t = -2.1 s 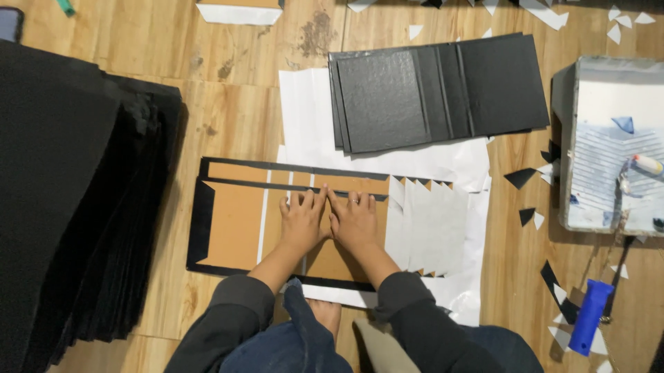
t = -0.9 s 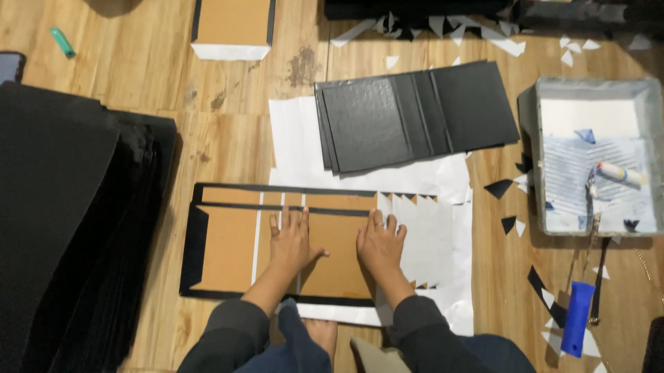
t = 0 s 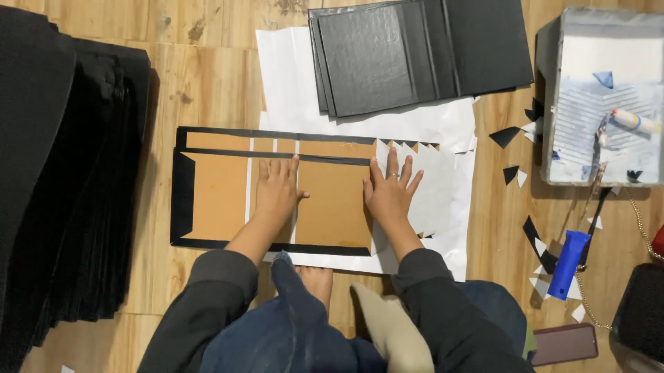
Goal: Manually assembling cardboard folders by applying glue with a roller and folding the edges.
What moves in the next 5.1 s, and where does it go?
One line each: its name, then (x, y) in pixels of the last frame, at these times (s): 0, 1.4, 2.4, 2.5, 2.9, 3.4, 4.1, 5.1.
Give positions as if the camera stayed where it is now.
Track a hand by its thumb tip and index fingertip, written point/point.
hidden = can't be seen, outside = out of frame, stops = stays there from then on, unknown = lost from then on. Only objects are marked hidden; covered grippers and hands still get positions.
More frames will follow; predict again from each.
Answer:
tan folder cover with black edges: (280, 202) (274, 181) (266, 187) (266, 187) (266, 187) (266, 187) (266, 187) hidden
tan folder cover with black edges: (29, 145) (29, 145) outside outside outside (311, 226) (218, 121) (241, 178)
left hand: (307, 196)/(295, 159) (301, 194)/(285, 168) (82, 167)/(48, 149) (41, 157)/(51, 157) (24, 162)/(3, 151) (267, 219)/(283, 211) (109, 173)/(118, 165) (185, 208)/(166, 213)
right hand: (366, 180)/(375, 161) (378, 229)/(383, 212) (374, 227)/(377, 213) (375, 227)/(374, 211) (381, 230)/(379, 219) (447, 240)/(474, 207) (398, 194)/(421, 182) (351, 206)/(365, 188)

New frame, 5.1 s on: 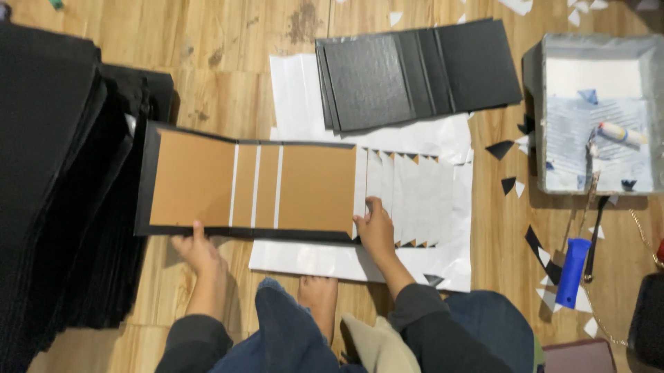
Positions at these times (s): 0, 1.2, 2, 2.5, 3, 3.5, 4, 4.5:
tan folder cover with black edges: (254, 186) (238, 186) (238, 186) hidden hidden hidden hidden hidden
tan folder cover with black edges: (36, 150) (72, 164) (263, 205) (238, 169) (242, 177) (244, 179) (248, 182) (243, 184)
left hand: (198, 220)/(180, 225) (140, 192)/(143, 150) (295, 232)/(290, 202) (184, 192)/(190, 193) (194, 195)/(191, 203) (199, 201)/(159, 218) (318, 239)/(323, 209) (320, 234)/(320, 207)
right hand: (356, 217)/(369, 201) (359, 220)/(375, 195) (456, 289)/(427, 257) (346, 215)/(364, 182) (350, 222)/(357, 199) (344, 222)/(345, 202) (365, 220)/(371, 199) (589, 270)/(556, 259)

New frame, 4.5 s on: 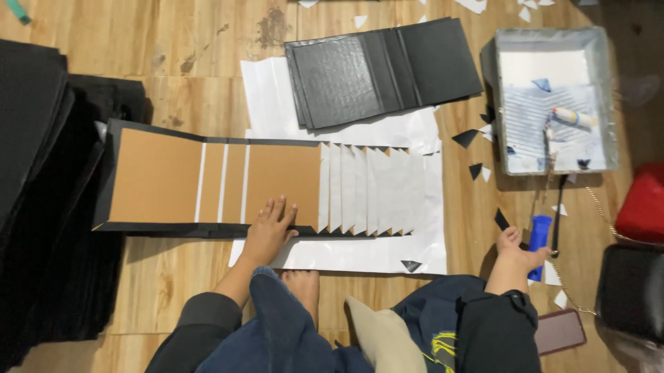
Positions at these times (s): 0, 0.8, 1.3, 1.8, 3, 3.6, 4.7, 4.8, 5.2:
glue roller with blue handle: (543, 207) (559, 150) (554, 144) (551, 156) (391, 243) (465, 241) (447, 205) (432, 232) (365, 248)
right hand: (552, 251)/(524, 244) (552, 175)/(557, 166) (556, 170)/(558, 163) (534, 182)/(541, 175) (432, 232)/(452, 235) (518, 219)/(525, 238) (467, 195)/(491, 200) (434, 239)/(459, 234) (358, 299)/(359, 305)

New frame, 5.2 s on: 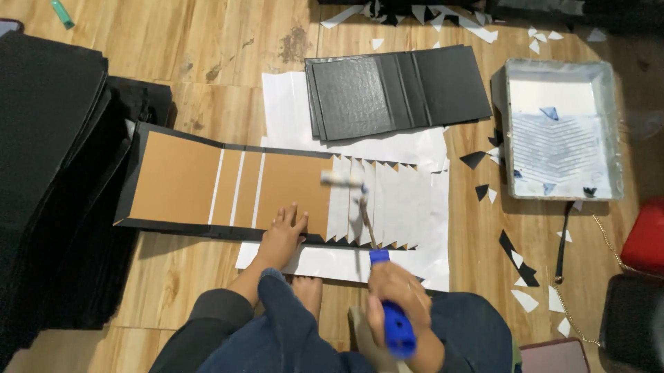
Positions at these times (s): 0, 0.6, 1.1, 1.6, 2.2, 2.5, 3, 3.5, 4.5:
glue roller with blue handle: (377, 252) (401, 251) (419, 278) (430, 285) (452, 260) (479, 236) (572, 204) (563, 172) (482, 268)
right hand: (372, 293)/(372, 298) (395, 288)/(402, 288) (426, 313)/(430, 323) (431, 332)/(434, 333) (463, 288)/(464, 298) (513, 255)/(521, 265) (580, 217)/(593, 233) (555, 195)/(566, 189) (501, 322)/(505, 317)

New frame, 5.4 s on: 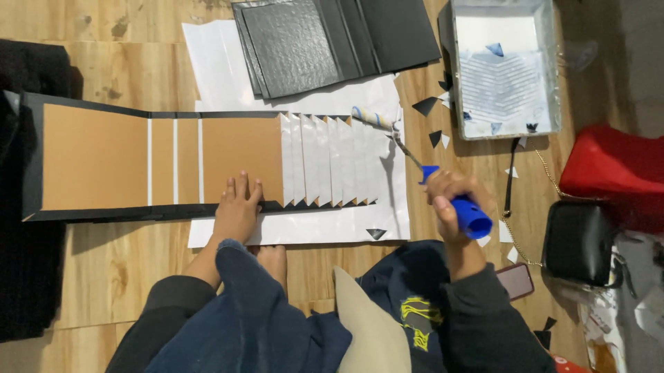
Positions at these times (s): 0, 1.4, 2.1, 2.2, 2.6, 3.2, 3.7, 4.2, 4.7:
glue roller with blue handle: (423, 170) (397, 203) (449, 212) (426, 209) (347, 175) (377, 210) (407, 194) (523, 180) (512, 165)
left hand: (258, 207)/(258, 183) (252, 213)/(258, 183) (258, 221)/(258, 182) (258, 222)/(257, 182) (260, 222)/(256, 184) (255, 220)/(253, 181) (253, 220)/(253, 196) (252, 222)/(255, 196) (229, 206)/(231, 198)
right hand: (439, 196)/(444, 202) (435, 178)/(455, 184) (486, 192)/(514, 197) (443, 206)/(468, 203) (364, 202)/(369, 209) (402, 244)/(406, 239) (423, 213)/(429, 216) (584, 212)/(583, 200) (549, 219)/(509, 198)

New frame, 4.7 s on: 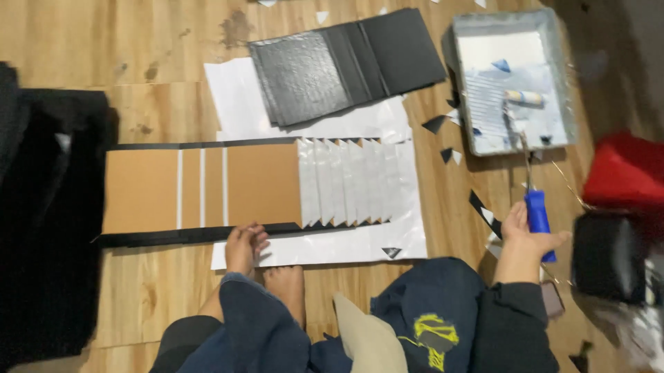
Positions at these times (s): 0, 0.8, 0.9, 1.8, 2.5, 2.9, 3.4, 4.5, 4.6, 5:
glue roller with blue handle: (530, 181) (513, 189) stops
stack of tan and black folder covers: (251, 188) (251, 188) (247, 184) (232, 190) (218, 155) (179, 45) (109, 67) (109, 67) (109, 67) hidden
tan folder cover with black edges: outside outside outside outside outside outside outside (120, 203) (209, 215) (286, 223)
left hand: (254, 230)/(255, 222) (252, 225)/(235, 244) (249, 229)/(239, 244) (201, 224)/(204, 233) (211, 192)/(205, 205) (200, 98)/(188, 98) outside (117, 196)/(111, 195) (158, 209)/(181, 200) (255, 213)/(255, 200)
right hand: (574, 236)/(530, 215) (359, 227)/(352, 232) (357, 230)/(352, 232) (335, 225)/(344, 220) (358, 204)/(367, 209) (371, 159)/(372, 154) (205, 151)/(217, 135) (331, 227)/(373, 182) (357, 227)/(405, 180) (359, 248)/(363, 225)

